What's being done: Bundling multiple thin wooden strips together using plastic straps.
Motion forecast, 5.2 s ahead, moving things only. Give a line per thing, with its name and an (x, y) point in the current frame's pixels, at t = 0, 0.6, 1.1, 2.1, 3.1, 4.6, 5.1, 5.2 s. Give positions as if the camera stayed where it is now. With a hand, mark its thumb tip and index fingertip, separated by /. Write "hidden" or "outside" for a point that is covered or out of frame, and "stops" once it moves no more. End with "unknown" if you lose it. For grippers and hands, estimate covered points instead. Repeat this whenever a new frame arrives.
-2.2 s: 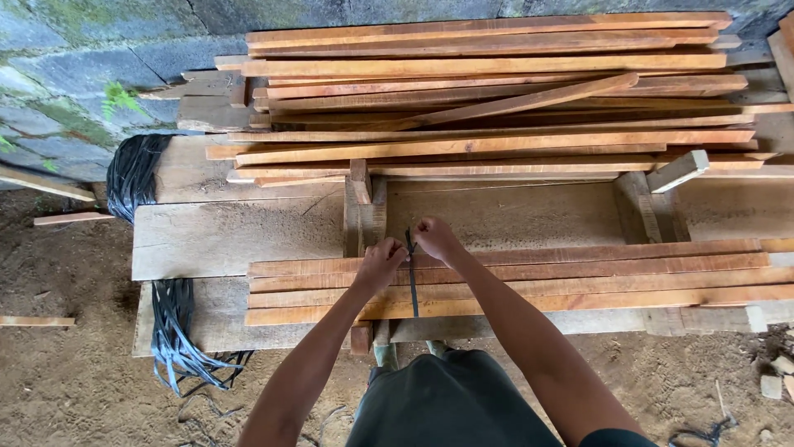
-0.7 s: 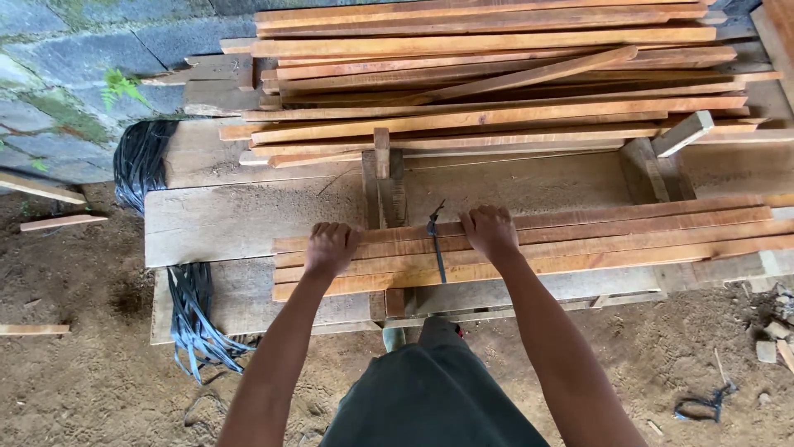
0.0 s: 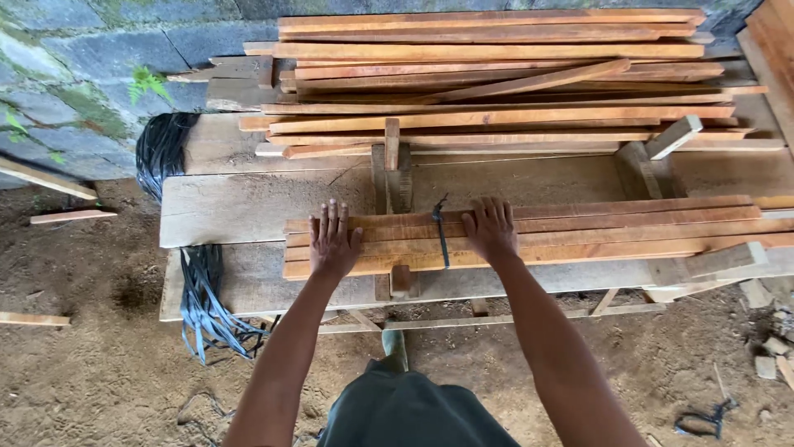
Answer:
bundle of thin wooden strips: (536, 235) (534, 227) (533, 238) (509, 229) (501, 220) (529, 236) stops
black plastic strap: hidden hidden hidden hidden (225, 278) (389, 337) (463, 330) (471, 329)
left hand: (360, 228)/(345, 204) (370, 264)/(352, 232) (369, 288)/(362, 245) (320, 234)/(308, 209) (241, 261)/(230, 264) (375, 332)/(384, 312) (393, 316)/(406, 312) (399, 317)/(412, 314)
right hand: (464, 216)/(474, 202) (470, 242)/(487, 217) (412, 224)/(420, 222) (401, 228)/(413, 228) (412, 219)/(417, 218) (406, 346)/(397, 347) (522, 349)/(510, 336) (544, 347)/(529, 335)

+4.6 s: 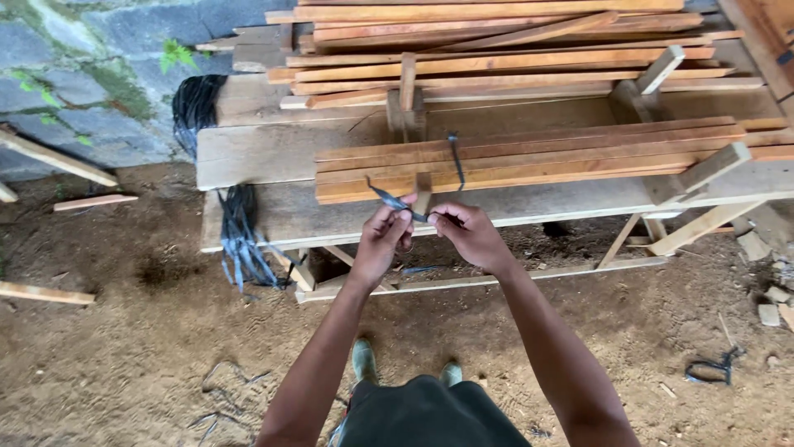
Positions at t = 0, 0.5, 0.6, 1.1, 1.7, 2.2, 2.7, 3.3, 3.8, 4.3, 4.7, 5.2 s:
black plastic strap: (419, 216) (483, 207) (491, 206) (526, 188) (592, 132) (612, 106) (639, 87) (605, 127) (610, 124) (603, 129) (607, 127) (657, 135)
left hand: (406, 213)/(412, 199) (422, 195)/(433, 195) (427, 196)/(438, 195) (453, 182)/(462, 181) (585, 130)/(589, 132) (592, 95)/(595, 98) (579, 86)/(585, 89) (606, 172)/(592, 133) (586, 188)/(589, 139) (586, 188)/(596, 143) (616, 211)/(619, 208) (605, 180)/(598, 171)
right hand: (435, 219)/(427, 223) (537, 220)/(526, 212) (556, 220)/(542, 212) (621, 201)/(614, 193) (612, 136)/(601, 131) (638, 113)/(635, 114) (680, 84)/(679, 84) (611, 129)/(612, 132) (614, 126)/(616, 130) (607, 130)/(598, 131) (607, 128)/(598, 129) (603, 130)/(598, 140)

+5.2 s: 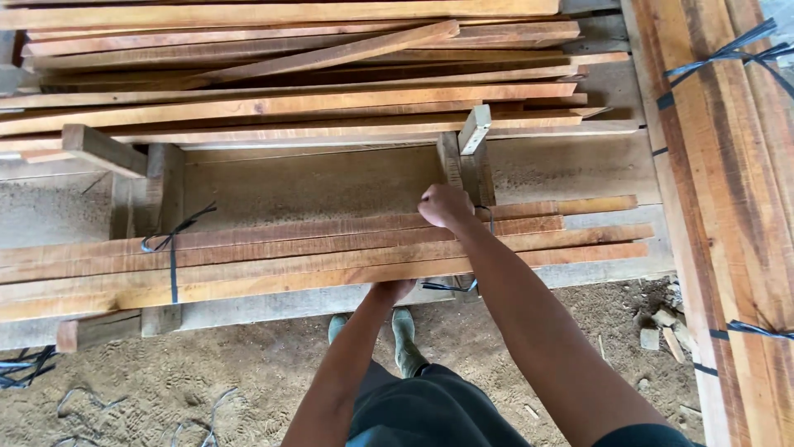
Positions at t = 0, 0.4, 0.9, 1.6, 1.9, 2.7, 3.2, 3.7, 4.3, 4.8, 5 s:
black plastic strap: (489, 217) (488, 216) (437, 291) (436, 310) (429, 311) (457, 308) (431, 243) (419, 233) (416, 251) stops
left hand: (423, 266)/(419, 253) (427, 257)/(420, 248) (418, 279)/(427, 271) (417, 295)/(424, 291) (419, 309)/(420, 294) (447, 322)/(453, 304) (432, 216)/(433, 213) (415, 201)/(410, 198) (411, 206)/(413, 203) stops
right hand: (425, 205)/(425, 212) (425, 202)/(430, 213) (427, 198)/(432, 209) (442, 249)/(445, 221) (450, 267)/(450, 236) (436, 241)/(438, 245) (455, 206)/(452, 198) (444, 190)/(460, 208) (456, 187)/(450, 204) (434, 201)/(439, 209) (420, 206)/(427, 204)

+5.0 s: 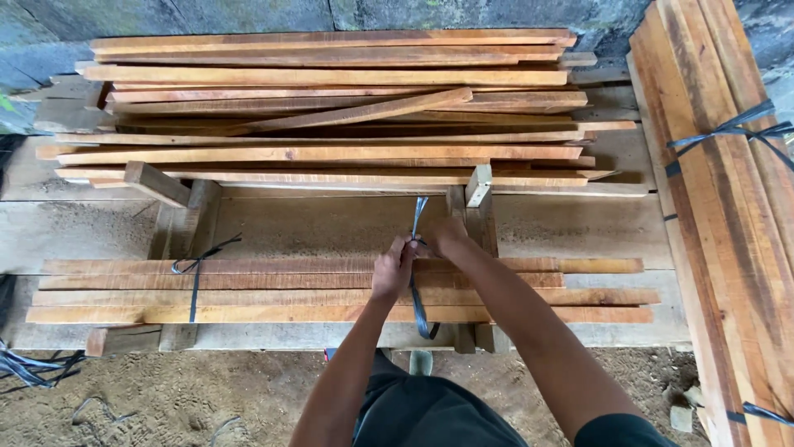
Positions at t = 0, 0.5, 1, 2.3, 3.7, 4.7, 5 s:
black plastic strap: (416, 288) (411, 274) (412, 276) (432, 273) (438, 269) stops
left hand: (416, 244)/(419, 240) (416, 243)/(416, 244) (423, 251)/(418, 248) (437, 245)/(442, 253) (437, 240)/(438, 231) (423, 247)/(414, 259) (430, 236)/(430, 234)
right hand: (429, 244)/(437, 243) (429, 223)/(431, 223) (432, 242)/(438, 244) (444, 229)/(443, 232) (444, 214)/(447, 218) (444, 213)/(447, 222) (442, 233)/(441, 226)

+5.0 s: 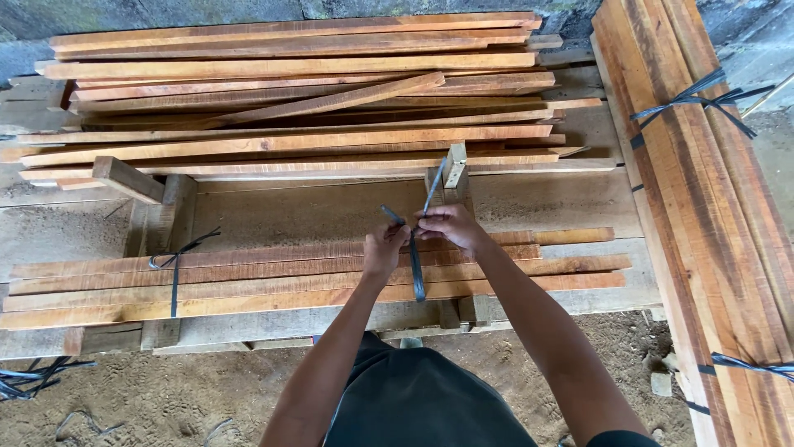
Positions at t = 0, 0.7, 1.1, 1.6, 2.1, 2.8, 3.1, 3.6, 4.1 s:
left hand: (408, 227)/(408, 225) (415, 251)/(410, 255) (420, 217)/(426, 224) (415, 241)/(424, 244) (402, 252)/(413, 254) (391, 226)/(398, 238) (395, 238)/(399, 253) (394, 243)/(404, 252) (396, 233)/(399, 246)
right hand: (419, 223)/(418, 216) (436, 212)/(441, 222) (425, 191)/(417, 207) (422, 188)/(418, 201) (401, 197)/(404, 212) (395, 207)/(399, 221) (395, 195)/(398, 213) (382, 208)/(395, 224) (394, 198)/(396, 213)

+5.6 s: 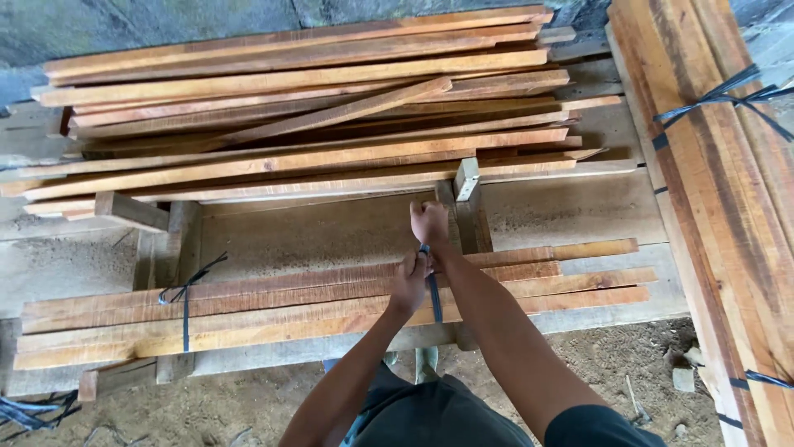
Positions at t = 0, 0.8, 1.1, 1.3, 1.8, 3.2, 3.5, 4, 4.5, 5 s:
left hand: (422, 253)/(430, 262) (422, 248)/(434, 251) (415, 247)/(426, 254) (417, 250)/(424, 238) (420, 239)/(427, 251) (421, 231)/(424, 239) (410, 228)/(419, 237) (410, 224)/(409, 225) (422, 240)/(415, 260) (435, 239)/(432, 256)
right hand: (415, 205)/(417, 222) (403, 209)/(413, 219) (409, 205)/(413, 220) (410, 205)/(415, 223) (418, 206)/(423, 223) (445, 228)/(448, 236) (433, 262)/(444, 277) (430, 272)/(437, 275) (434, 265)/(424, 269) (466, 249)/(460, 256)

